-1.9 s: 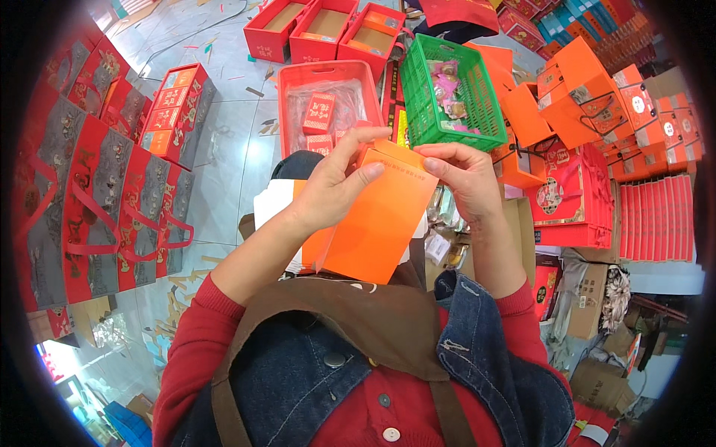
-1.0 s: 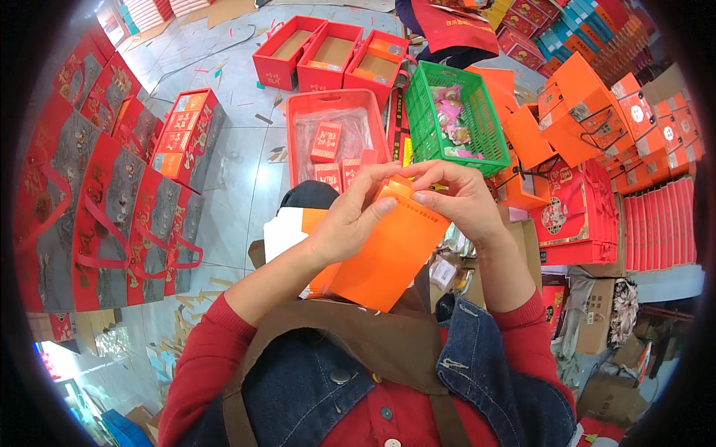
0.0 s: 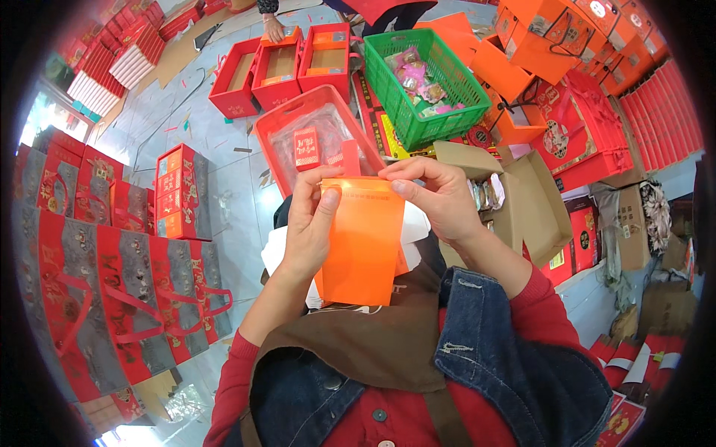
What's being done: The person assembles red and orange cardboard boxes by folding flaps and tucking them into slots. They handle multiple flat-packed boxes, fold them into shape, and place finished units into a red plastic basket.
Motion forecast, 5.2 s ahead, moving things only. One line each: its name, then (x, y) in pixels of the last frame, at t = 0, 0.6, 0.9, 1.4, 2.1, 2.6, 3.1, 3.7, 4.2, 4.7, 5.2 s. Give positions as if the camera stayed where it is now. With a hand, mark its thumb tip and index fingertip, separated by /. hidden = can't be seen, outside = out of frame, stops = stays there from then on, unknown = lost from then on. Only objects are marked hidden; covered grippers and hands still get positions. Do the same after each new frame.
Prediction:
orange cardboard box: (362, 238) (369, 240) (372, 236) (379, 243) (275, 231) (315, 232) (335, 235) (332, 234) (362, 217) (356, 241) (373, 236)
wrapped mooncake packet: hidden (469, 192) (469, 192) (469, 192) (452, 185) (473, 183) (408, 232) hidden hidden hidden hidden
left hand: (334, 192)/(341, 176) (343, 193)/(344, 182) (349, 195)/(349, 181) (372, 230)/(357, 193) (231, 196)/(248, 189) (270, 220)/(274, 211) (283, 241)/(281, 226) (286, 247)/(279, 231) (315, 234)/(298, 199) (322, 212)/(334, 195) (346, 200)/(344, 183)
right hand: (395, 184)/(391, 181) (397, 193)/(395, 186) (402, 193)/(399, 185) (394, 221)/(394, 199) (445, 198)/(457, 194) (477, 191)/(472, 184) (424, 241)/(406, 220) (389, 228)/(382, 206) (381, 211)/(389, 161) (375, 205)/(367, 197) (390, 188)/(378, 185)

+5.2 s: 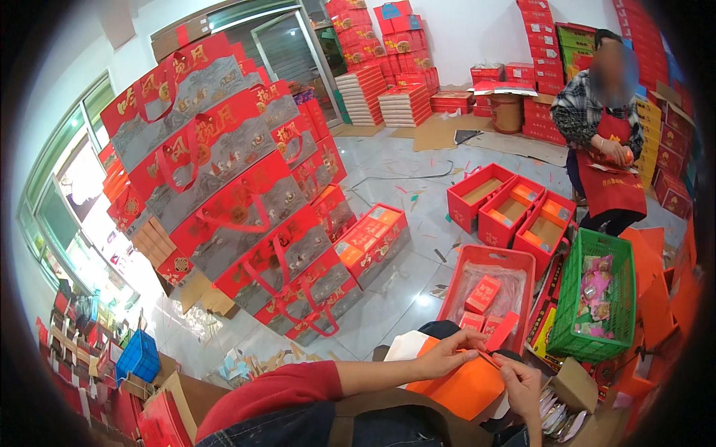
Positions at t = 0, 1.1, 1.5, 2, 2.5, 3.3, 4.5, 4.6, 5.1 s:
orange cardboard box: (468, 387) (459, 393) (465, 394) (464, 395) (461, 391) (461, 393) (457, 376) (470, 364) (484, 280)
left hand: (476, 352)/(485, 341) (466, 372)/(479, 355) (464, 369)/(480, 346) (466, 372)/(479, 359) (464, 367)/(476, 354) (467, 375)/(479, 350) (460, 334)/(467, 327) (466, 308)/(477, 312) (465, 278)/(466, 278)
right hand: (506, 366)/(502, 359) (488, 375)/(488, 359) (489, 371)/(489, 357) (498, 377)/(498, 368) (501, 377)/(507, 360) (501, 362)/(502, 364) (494, 377)/(490, 353) (497, 358)/(494, 333) (540, 306)/(547, 302)

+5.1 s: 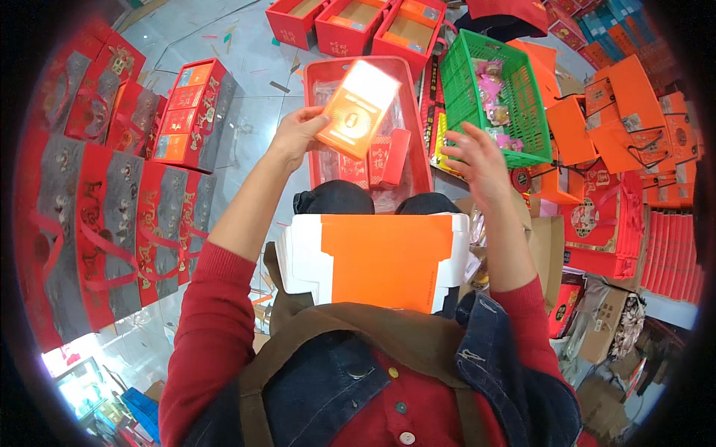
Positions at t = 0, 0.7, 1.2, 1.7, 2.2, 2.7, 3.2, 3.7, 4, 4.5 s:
orange cardboard box: (358, 110) (356, 160) stops
orange cardboard box: (378, 260) (377, 250) (377, 263) (393, 201) (403, 191) (414, 244) (394, 230) (395, 245) (392, 257) (404, 255)
left hand: (328, 115)/(328, 114) (331, 204)/(339, 153) (366, 288)/(368, 246) (334, 217)/(330, 223) (348, 219)/(322, 193) (413, 269)/(375, 179) (395, 248)/(343, 169) (402, 273)/(374, 201) (389, 254)/(378, 197) (397, 225)/(403, 200)
right hand: (461, 138)/(461, 126) (421, 268)/(424, 216) (414, 280)/(411, 255) (482, 218)/(497, 192) (452, 216)/(466, 193) (422, 239)/(426, 210) (437, 241)/(465, 192) (432, 249)/(463, 196) (430, 249)/(446, 196) (448, 227)/(447, 200)

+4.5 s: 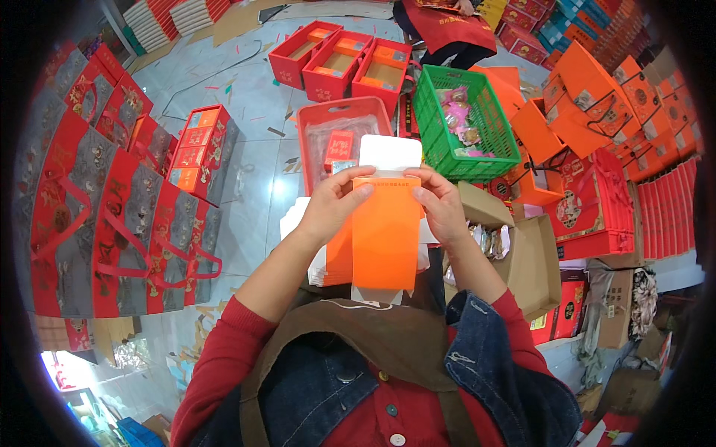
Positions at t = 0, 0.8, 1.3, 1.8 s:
orange cardboard box: (385, 229) (396, 243) stops
left hand: (371, 192)/(375, 177) (396, 206)/(390, 171) (398, 208)/(393, 175) (402, 218)/(391, 171)

